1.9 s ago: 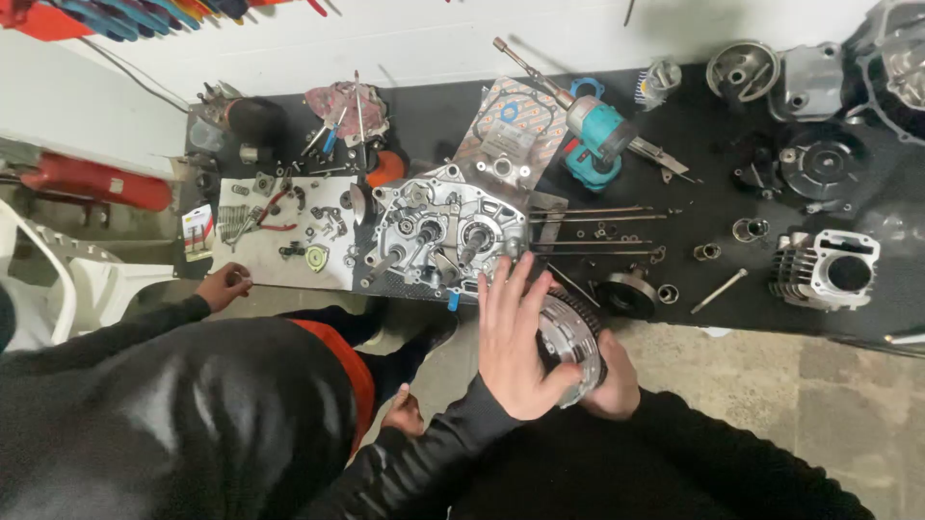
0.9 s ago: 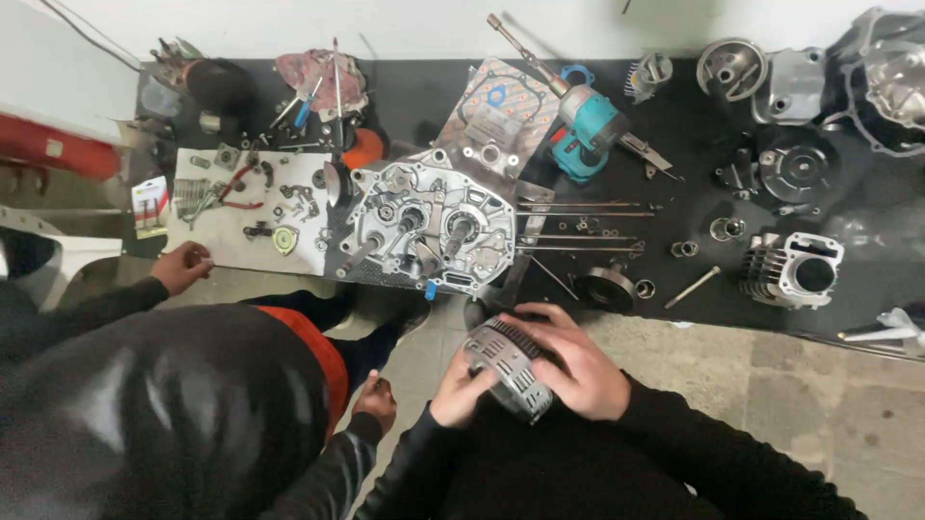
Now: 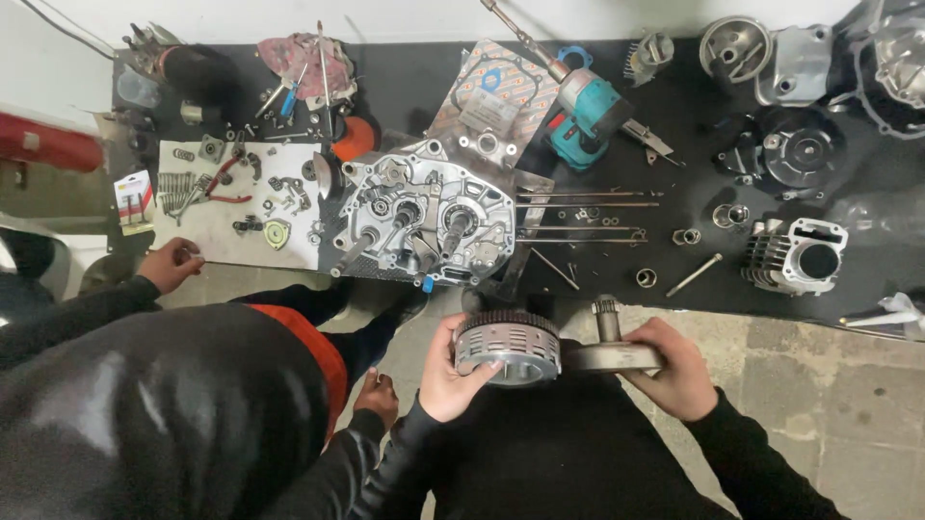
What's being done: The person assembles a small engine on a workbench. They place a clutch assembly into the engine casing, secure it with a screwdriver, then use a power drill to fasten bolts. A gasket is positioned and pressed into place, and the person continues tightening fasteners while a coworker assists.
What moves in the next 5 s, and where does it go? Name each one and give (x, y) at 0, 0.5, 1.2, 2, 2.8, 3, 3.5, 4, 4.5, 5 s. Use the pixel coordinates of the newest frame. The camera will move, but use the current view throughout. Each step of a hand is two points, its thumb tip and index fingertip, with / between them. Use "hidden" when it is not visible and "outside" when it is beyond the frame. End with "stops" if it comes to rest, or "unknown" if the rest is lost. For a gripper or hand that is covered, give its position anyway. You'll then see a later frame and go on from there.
silver clutch basket with ring gear: (507, 348) (480, 367) (353, 339) (351, 245) (342, 235) (360, 214) (382, 194) (373, 192) (354, 204) (361, 196)
round centrifugal clutch drum with geared shaft: (610, 351) (583, 409) (451, 388) (451, 298) (443, 302) (466, 287) (478, 244) (489, 229) (460, 273) (453, 229)
left hand: (499, 366)/(474, 320) (476, 384)/(432, 339) (352, 354)/(315, 306) (334, 259)/(337, 203) (330, 264)/(339, 206) (347, 235)/(358, 177) (374, 193)/(377, 151) (361, 181)/(362, 148) (338, 216)/(344, 170) (355, 184)/(357, 152)
right hand: (619, 370)/(627, 338) (600, 421)/(602, 379) (481, 402)/(474, 361) (461, 320)/(482, 264) (455, 332)/(464, 283) (473, 310)/(495, 259) (483, 258)/(503, 214) (493, 244)/(506, 196) (467, 292)/(487, 241) (454, 237)/(469, 201)

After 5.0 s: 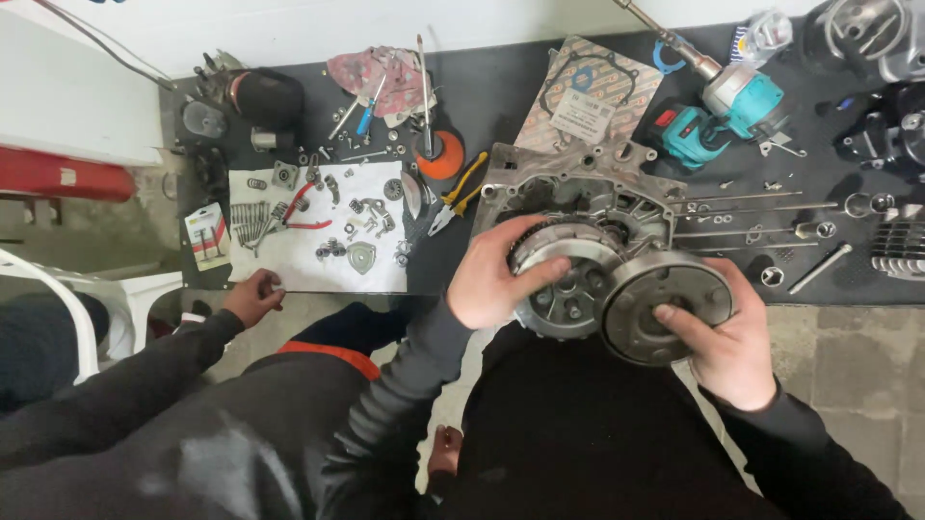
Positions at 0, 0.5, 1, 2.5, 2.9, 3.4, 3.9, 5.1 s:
silver clutch basket with ring gear: (565, 279) (566, 262) (571, 256) (576, 249) (570, 246) (564, 240) (563, 240) (554, 249)
round centrifugal clutch drum with geared shaft: (665, 306) (649, 288) (652, 277) (650, 270) (648, 269) (643, 260) (638, 269) (638, 269)
left hand: (563, 268)/(550, 224) (567, 250)/(555, 208) (573, 243)/(559, 201) (584, 238)/(574, 189) (567, 257)/(542, 188) (542, 261)/(534, 192) (537, 261)/(522, 201) (532, 264)/(514, 204)
right hand: (663, 313)/(678, 270) (649, 292)/(665, 256) (656, 276)/(670, 244) (648, 263)/(654, 225) (657, 250)/(667, 222) (651, 241)/(648, 210) (617, 208)/(602, 179) (596, 244)/(616, 208)

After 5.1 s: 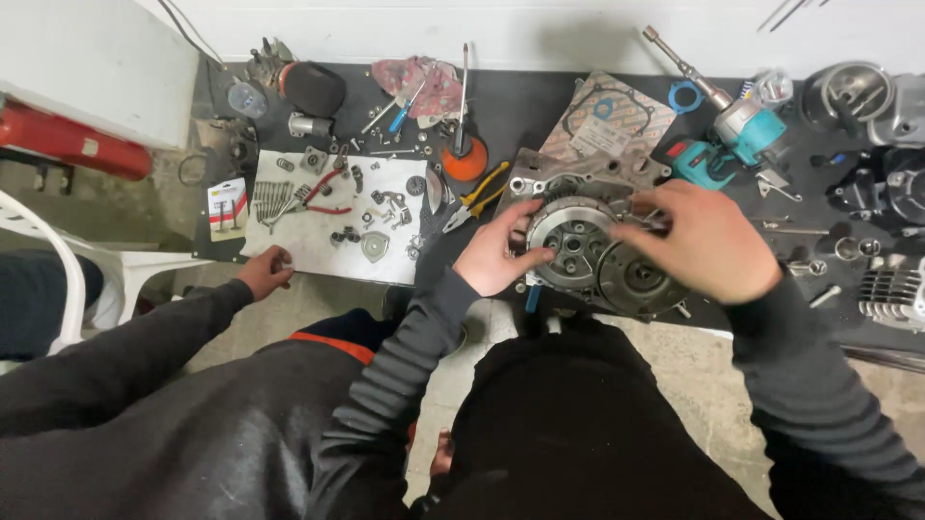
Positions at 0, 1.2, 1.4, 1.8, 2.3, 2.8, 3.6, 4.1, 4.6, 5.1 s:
silver clutch basket with ring gear: (572, 243) (568, 249) (565, 251) (564, 248) (559, 248) (558, 249) (560, 254) (562, 255) (573, 285) (573, 285)
round centrifugal clutch drum with geared shaft: (640, 274) (631, 277) (623, 275) (646, 268) (623, 281) (636, 291) stops
blue-handled screwdriver: (532, 298) (532, 298) (532, 298) (532, 298) (532, 298) (532, 298) (532, 298) (532, 298) (543, 358) (555, 421)
left hand: (549, 256)/(540, 201) (548, 263)/(538, 215) (549, 260)/(537, 217) (545, 258)/(535, 212) (545, 243)/(538, 208) (538, 266)/(525, 225) (542, 258)/(524, 227) (536, 267)/(518, 230) (463, 300)/(462, 279) (436, 311)/(445, 296)
right hand: (613, 237)/(633, 211) (596, 312)/(596, 243) (586, 305)/(597, 240) (604, 312)/(587, 278) (596, 313)/(584, 249) (589, 243)/(599, 217) (584, 249)/(604, 225) (609, 218)/(617, 206) (791, 352)/(791, 355) (734, 387)/(738, 374)

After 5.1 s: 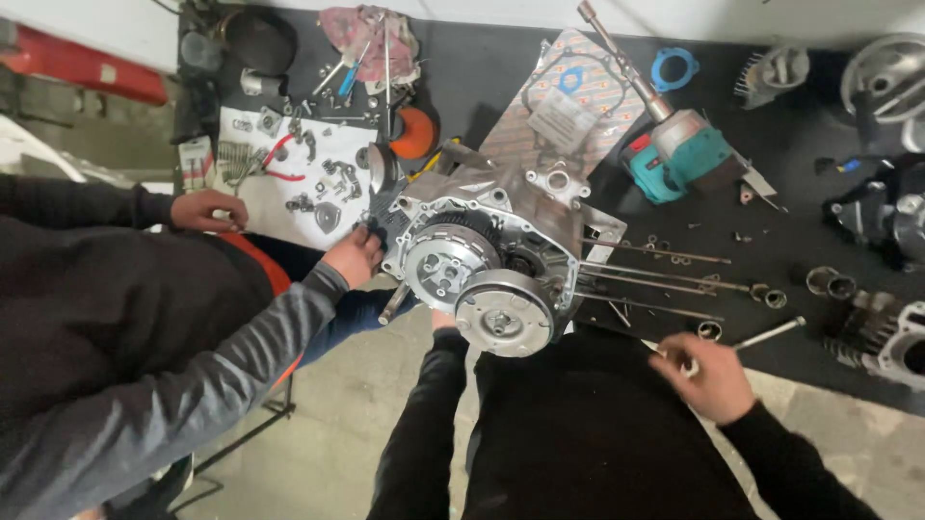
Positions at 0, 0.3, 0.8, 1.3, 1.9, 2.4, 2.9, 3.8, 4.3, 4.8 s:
silver clutch basket with ring gear: (451, 260) (451, 260) (451, 260) (446, 250) (441, 262) (438, 264) (445, 275) (431, 275) (436, 274) (440, 274)
round centrifugal clutch drum with geared shaft: (504, 315) (504, 315) (486, 343) (490, 347) (498, 348) (488, 338) (498, 347) (480, 334) (483, 333) (489, 330)
blue-handled screwdriver: (450, 382) (462, 410) (594, 358) (574, 301) (582, 311) (573, 302) (587, 301) (571, 298) (578, 305) (582, 307)
left hand: (377, 258)/(386, 243) (463, 422)/(458, 402) (516, 361)/(465, 310) (532, 361)/(447, 276) (529, 365)/(452, 285) (528, 342)/(458, 285) (529, 372)/(456, 301) (525, 343)/(448, 283) (525, 341)/(465, 289) (531, 338)/(470, 293)
right hand: (655, 362)/(662, 349) (609, 423)/(598, 402) (626, 376)/(608, 341) (597, 326)/(578, 285) (613, 335)/(579, 288) (598, 319)/(570, 283) (607, 318)/(577, 278) (594, 324)/(544, 291) (611, 328)/(549, 296) (607, 333)/(556, 301)

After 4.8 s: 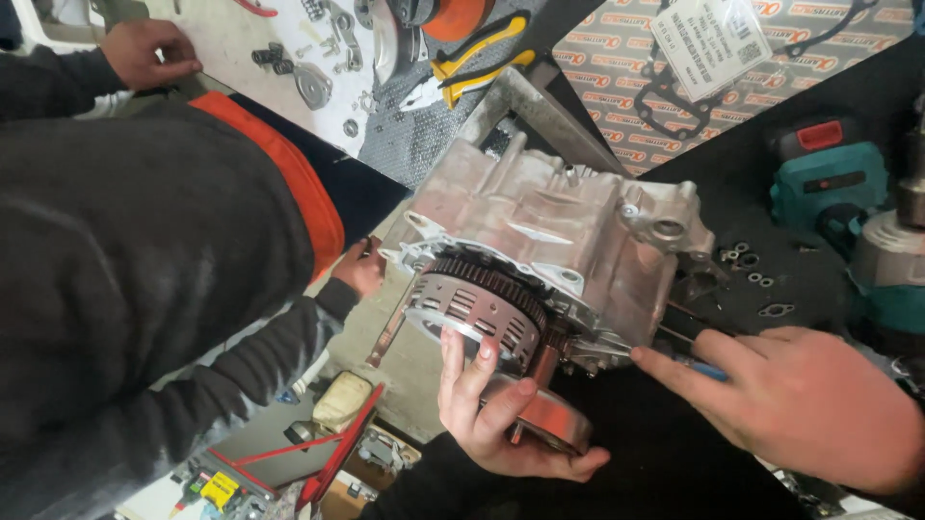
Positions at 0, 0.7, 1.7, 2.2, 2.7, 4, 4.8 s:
silver clutch basket with ring gear: (474, 309) (473, 309) (467, 298) (480, 302) (474, 303) (490, 296) (489, 237)
round centrifugal clutch drum with geared shaft: (541, 415) (539, 414) (511, 398) (522, 396) (520, 394) (533, 413) (560, 334)
blue-handled screwdriver: (676, 361) (673, 364) (638, 462) (582, 447) (578, 447) outside (698, 496)
left hand: (602, 446)/(520, 379) (601, 448)/(516, 380) (457, 338)/(411, 287) (481, 345)/(476, 299) (482, 343)/(475, 302) (466, 405)/(431, 357) (363, 484)/(318, 488)
right hand: (707, 416)/(640, 354) (718, 419)/(636, 347) (610, 476)/(623, 426) (559, 448)/(540, 362) (559, 449)/(525, 362) (564, 481)/(542, 411) (655, 483)/(661, 437)

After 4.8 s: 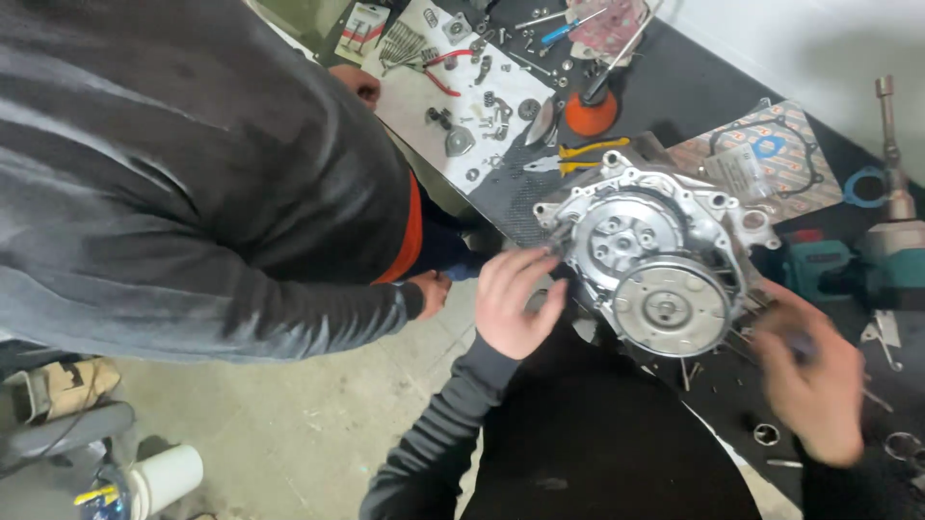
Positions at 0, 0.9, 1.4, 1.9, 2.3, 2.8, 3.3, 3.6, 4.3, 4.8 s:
blue-handled screwdriver: (792, 344) (615, 414) (629, 397) (632, 395) (686, 387) (702, 331) (710, 314) (696, 298) hidden hidden
small dark lock nut: (473, 175) (459, 167) (451, 168) hidden hidden hidden hidden (477, 139) (679, 314) (669, 323)
small metal washer: hidden hidden hidden hidden hidden hidden hidden hidden (699, 327) (760, 317)
left hand: (562, 283)/(551, 257) (455, 174)/(450, 159) (440, 173)/(437, 163) (447, 165)/(446, 156) (457, 151)/(454, 147) (485, 135)/(483, 137) (486, 135)/(486, 138) (473, 140)/(464, 136) (672, 335)/(668, 324) (695, 356)/(684, 347)
right hand: (761, 336)/(772, 292) (604, 405)/(609, 407) (615, 389)/(617, 391) (616, 386)/(620, 389) (671, 379)/(686, 394) (689, 324)/(711, 332) (686, 326)/(704, 309) (644, 329)/(666, 323) (712, 337)/(718, 321) (746, 345)/(772, 323)

